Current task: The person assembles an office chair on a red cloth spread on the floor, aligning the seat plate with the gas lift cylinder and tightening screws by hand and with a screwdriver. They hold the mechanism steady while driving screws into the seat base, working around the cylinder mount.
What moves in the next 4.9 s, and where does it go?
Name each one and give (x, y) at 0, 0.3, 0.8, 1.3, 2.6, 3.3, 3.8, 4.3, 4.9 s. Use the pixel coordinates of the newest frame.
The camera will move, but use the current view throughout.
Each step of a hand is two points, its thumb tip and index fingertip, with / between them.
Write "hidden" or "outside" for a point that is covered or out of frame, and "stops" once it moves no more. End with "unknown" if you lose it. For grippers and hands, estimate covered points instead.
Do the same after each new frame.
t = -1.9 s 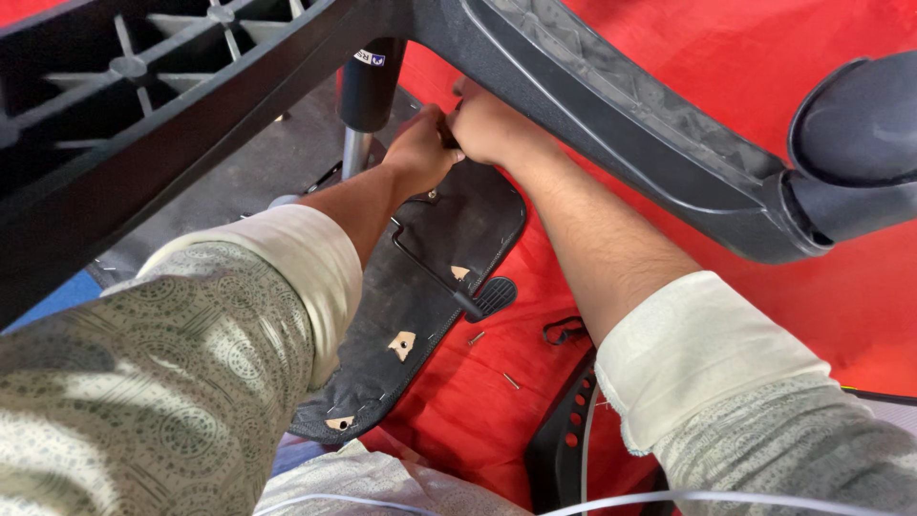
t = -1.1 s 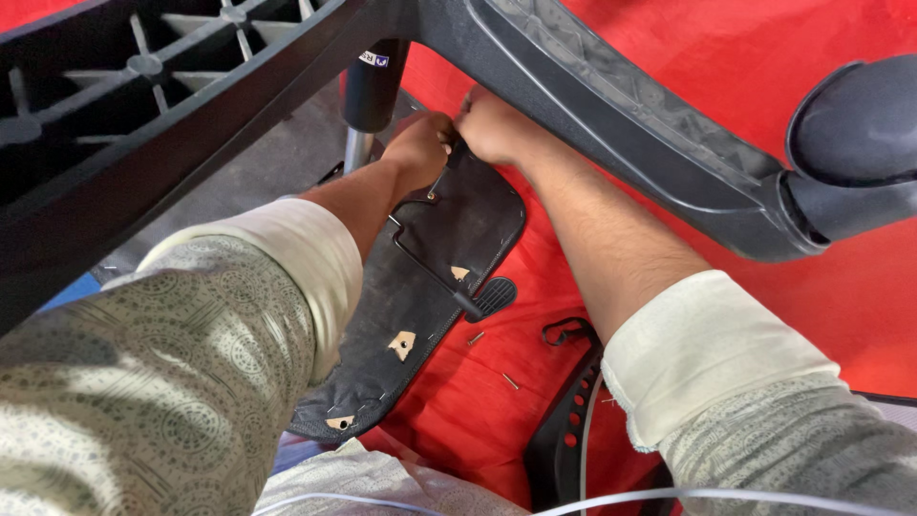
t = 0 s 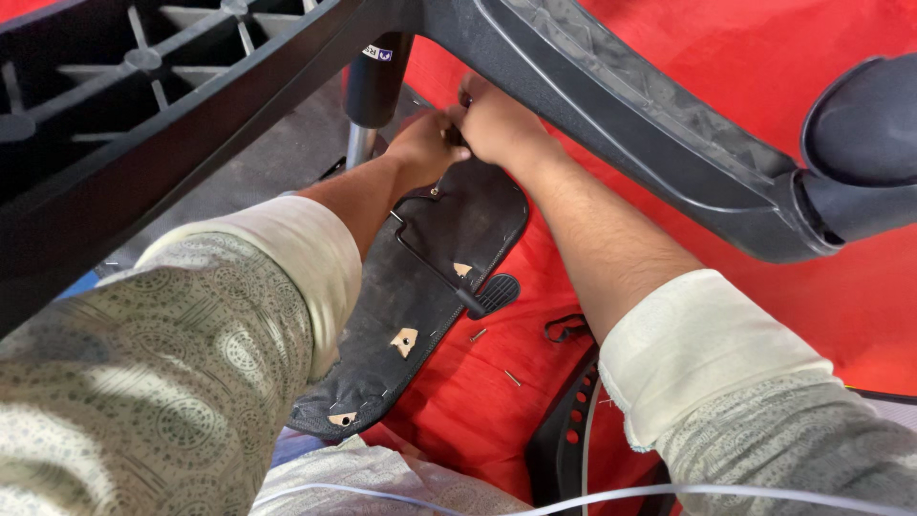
black-handled screwdriver: (454, 136) (454, 139) (452, 139) (449, 139) (450, 137) (449, 148) (451, 144) (450, 148) (449, 155)
left hand: (467, 155)/(472, 134) (463, 158)/(464, 143) (464, 159)/(469, 131) (454, 154)/(460, 133) (458, 153)/(453, 141) (460, 167)/(449, 151) (461, 160)/(461, 136) (460, 166)/(456, 150) (434, 168)/(437, 167)
right hand: (449, 107)/(465, 97) (457, 111)/(467, 99) (454, 113)/(462, 90) (458, 124)/(466, 111) (454, 117)/(460, 95) (442, 121)/(456, 117) (445, 119)/(462, 111) (448, 128)/(464, 121) (448, 135)/(463, 110)

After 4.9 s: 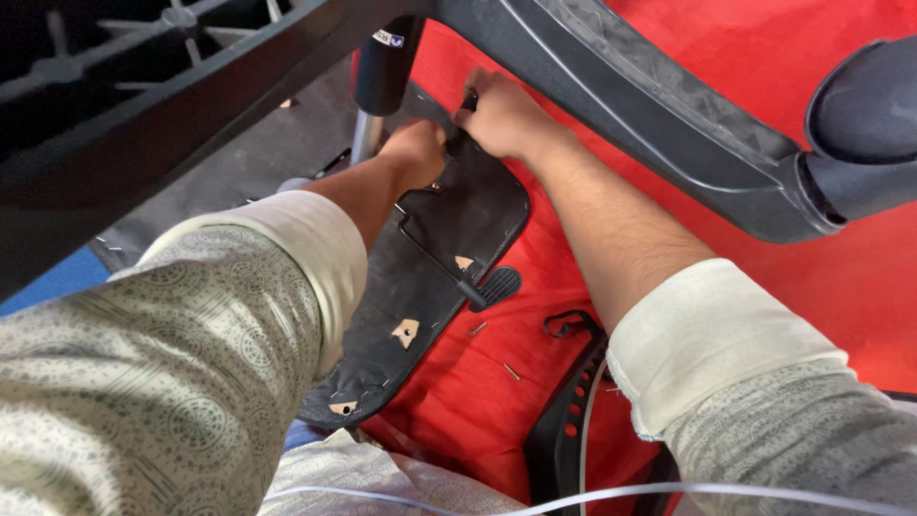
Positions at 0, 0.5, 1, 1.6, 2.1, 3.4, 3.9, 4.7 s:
left hand: (437, 153)/(440, 152) (403, 210)/(421, 188) (400, 214)/(412, 202) (401, 217)/(416, 201) (399, 214)/(417, 203) (407, 221)/(422, 200) (401, 219)/(415, 210) (401, 220)/(416, 206)
right hand: (456, 118)/(472, 93) (454, 102)/(463, 72) (458, 114)/(477, 98) (457, 107)/(469, 92) (459, 105)/(467, 91) (464, 106)/(471, 93) (475, 104)/(481, 90) (475, 107)/(476, 92)

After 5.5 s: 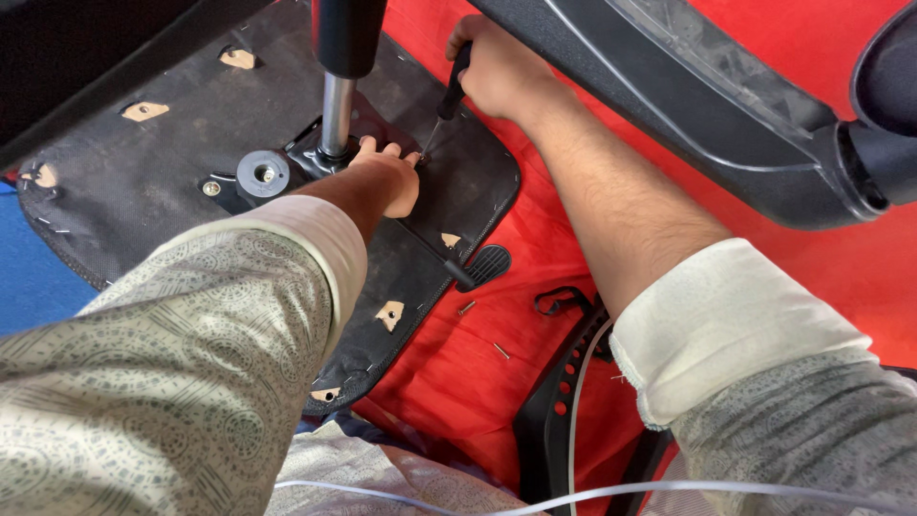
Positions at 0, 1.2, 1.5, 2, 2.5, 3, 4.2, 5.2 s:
left hand: (382, 201)/(400, 186) (456, 106)/(460, 87) (457, 119)/(456, 93) (459, 117)/(457, 95) (463, 115)/(457, 90) (464, 108)/(461, 85) (462, 115)/(460, 95) (466, 121)/(466, 96)
right hand: (466, 73)/(455, 53) (449, 66)/(457, 44) (450, 68)/(475, 56) (468, 63)/(482, 48) (466, 76)/(467, 43) (470, 77)/(472, 52) (462, 69)/(486, 69) (460, 58)/(485, 59)

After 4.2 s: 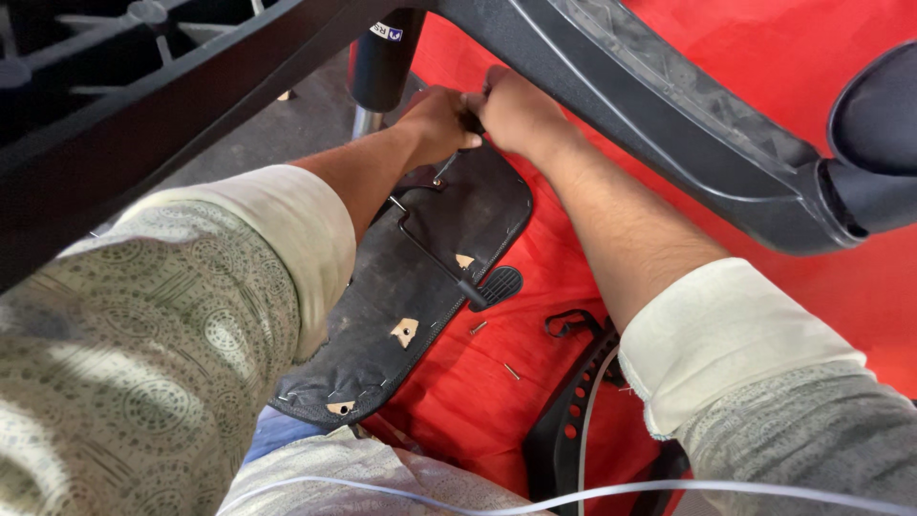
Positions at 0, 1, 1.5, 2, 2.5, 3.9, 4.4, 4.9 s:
left hand: (472, 141)/(470, 123) (476, 147)/(476, 124) (478, 147)/(470, 125) (475, 150)/(473, 123) (470, 151)/(469, 130) (408, 194)/(426, 174) (411, 200)/(429, 179) (415, 202)/(432, 176)
right hand: (469, 100)/(492, 99) (466, 90)/(490, 90) (468, 99)/(486, 103) (465, 111)/(488, 100) (467, 114)/(484, 103) (465, 94)/(483, 81) (465, 114)/(461, 91) (458, 107)/(469, 87)

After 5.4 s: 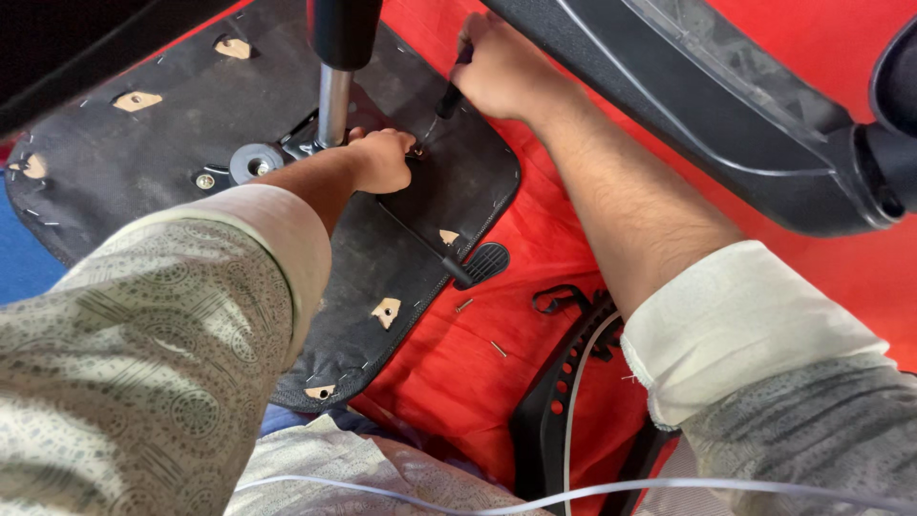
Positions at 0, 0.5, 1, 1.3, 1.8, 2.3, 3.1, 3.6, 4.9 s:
black-handled screwdriver: (449, 99) (446, 99) (445, 95) (447, 91) (448, 96) (447, 98) (439, 78) (446, 77) (455, 77)
left hand: (392, 171)/(408, 147) (389, 168)/(402, 143) (363, 163)/(391, 147) (386, 185)/(411, 139) (382, 182)/(412, 144) (383, 187)/(411, 141) (467, 90)/(455, 71) (457, 100)/(453, 76) (467, 96)/(453, 56)
right hand: (452, 66)/(463, 45) (446, 80)/(460, 55) (453, 90)/(460, 44) (453, 83)/(465, 42) (458, 88)/(463, 43) (451, 77)/(466, 32) (435, 55)/(460, 43) (445, 63)/(468, 47) (465, 67)/(469, 35)

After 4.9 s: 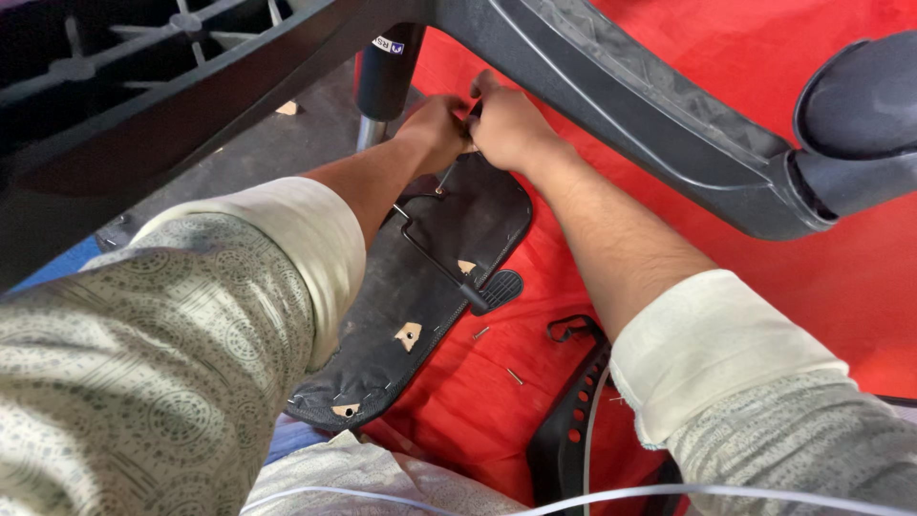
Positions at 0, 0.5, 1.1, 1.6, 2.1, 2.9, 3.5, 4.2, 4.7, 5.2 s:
black-handled screwdriver: (467, 129) (465, 125) (467, 127) (465, 132) (466, 131) (463, 130) (462, 144) (458, 142) stops
left hand: (478, 144)/(466, 112) (482, 139)/(477, 125) (483, 148)/(472, 130) (479, 144)/(478, 119) (476, 144)/(478, 125) (479, 146)/(470, 132) (451, 162)/(455, 147) (403, 216)/(421, 188) (397, 226)/(413, 220) (398, 225)/(413, 215)
right hand: (474, 121)/(478, 95) (467, 111)/(473, 87) (466, 116)/(476, 98) (461, 115)/(480, 104) (465, 111)/(481, 103) (466, 112)/(476, 77) (461, 115)/(473, 78) (466, 115)/(477, 97) (466, 118)/(472, 105) (453, 109)/(461, 78)

